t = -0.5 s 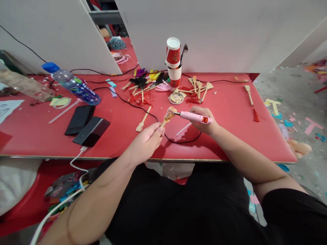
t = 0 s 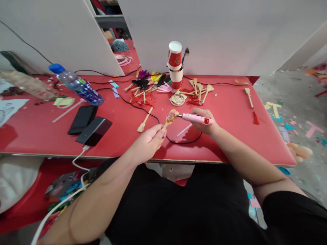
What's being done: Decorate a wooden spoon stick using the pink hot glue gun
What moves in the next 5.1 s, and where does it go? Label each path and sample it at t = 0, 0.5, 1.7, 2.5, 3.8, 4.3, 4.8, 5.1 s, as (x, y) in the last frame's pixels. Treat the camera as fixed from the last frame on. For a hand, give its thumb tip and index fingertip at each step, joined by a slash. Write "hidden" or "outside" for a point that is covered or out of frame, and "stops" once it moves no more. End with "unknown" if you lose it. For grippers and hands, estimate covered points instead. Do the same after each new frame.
pink hot glue gun: (196, 119) (191, 117) (190, 118) (200, 108) (215, 108) (215, 110) (216, 112) (230, 166)
decorated wooden spoon stick with red tassel: (168, 122) (169, 114) (164, 116) (164, 120) (155, 123) (160, 144) (173, 194) (172, 188)
left hand: (170, 128)/(164, 137) (167, 120)/(170, 120) (164, 120)/(166, 122) (165, 121)/(165, 126) (167, 126)/(167, 127) unknown
right hand: (187, 118)/(191, 120) (186, 120)/(191, 121) (188, 121)/(192, 123) (193, 112)/(194, 108) (204, 114)/(206, 111) unknown

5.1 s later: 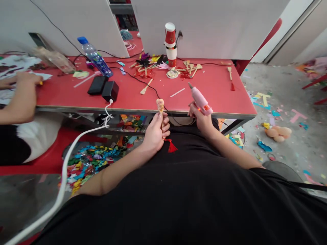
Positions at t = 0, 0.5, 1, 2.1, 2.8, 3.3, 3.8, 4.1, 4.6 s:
pink hot glue gun: (200, 100) (186, 116) (202, 108) (192, 120) (192, 121) (192, 122) (192, 121) (193, 109) (193, 104)
decorated wooden spoon stick with red tassel: (161, 112) (165, 111) (161, 116) (166, 110) (168, 115) (168, 116) (168, 117) (170, 105) (174, 92)
left hand: (166, 111)/(167, 117) (167, 113)/(168, 122) (164, 117)/(164, 130) (168, 116)/(169, 127) (170, 122)/(170, 132) (170, 124)/(171, 133) (170, 125)/(172, 133) (173, 112)/(175, 121) (179, 98)/(180, 108)
right hand: (189, 103)/(190, 106) (173, 117)/(185, 123) (182, 118)/(187, 117) (177, 123)/(186, 128) (179, 120)/(185, 125) (181, 121)/(185, 124) (181, 121)/(186, 124) (179, 110)/(188, 116) (184, 109)/(186, 105)

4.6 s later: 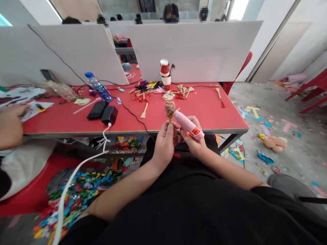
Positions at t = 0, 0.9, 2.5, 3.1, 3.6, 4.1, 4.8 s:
pink hot glue gun: (188, 125) (190, 126) (185, 108) stops
decorated wooden spoon stick with red tassel: (170, 116) (171, 123) (170, 107) stops
left hand: (175, 121)/(176, 129) (173, 129)/(174, 136) (171, 109)/(170, 116) stops
right hand: (180, 130)/(181, 126) (181, 129)/(186, 131) (180, 108)/(183, 111) stops

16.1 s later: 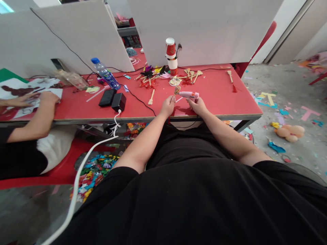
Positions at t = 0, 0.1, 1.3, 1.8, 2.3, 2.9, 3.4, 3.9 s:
right hand: (183, 98)/(190, 103) (183, 99)/(190, 104) (183, 94)/(188, 97) (179, 99)/(182, 100) (180, 99)/(183, 100) (181, 98)/(184, 99) (182, 98)/(184, 99) (182, 100)/(186, 102)

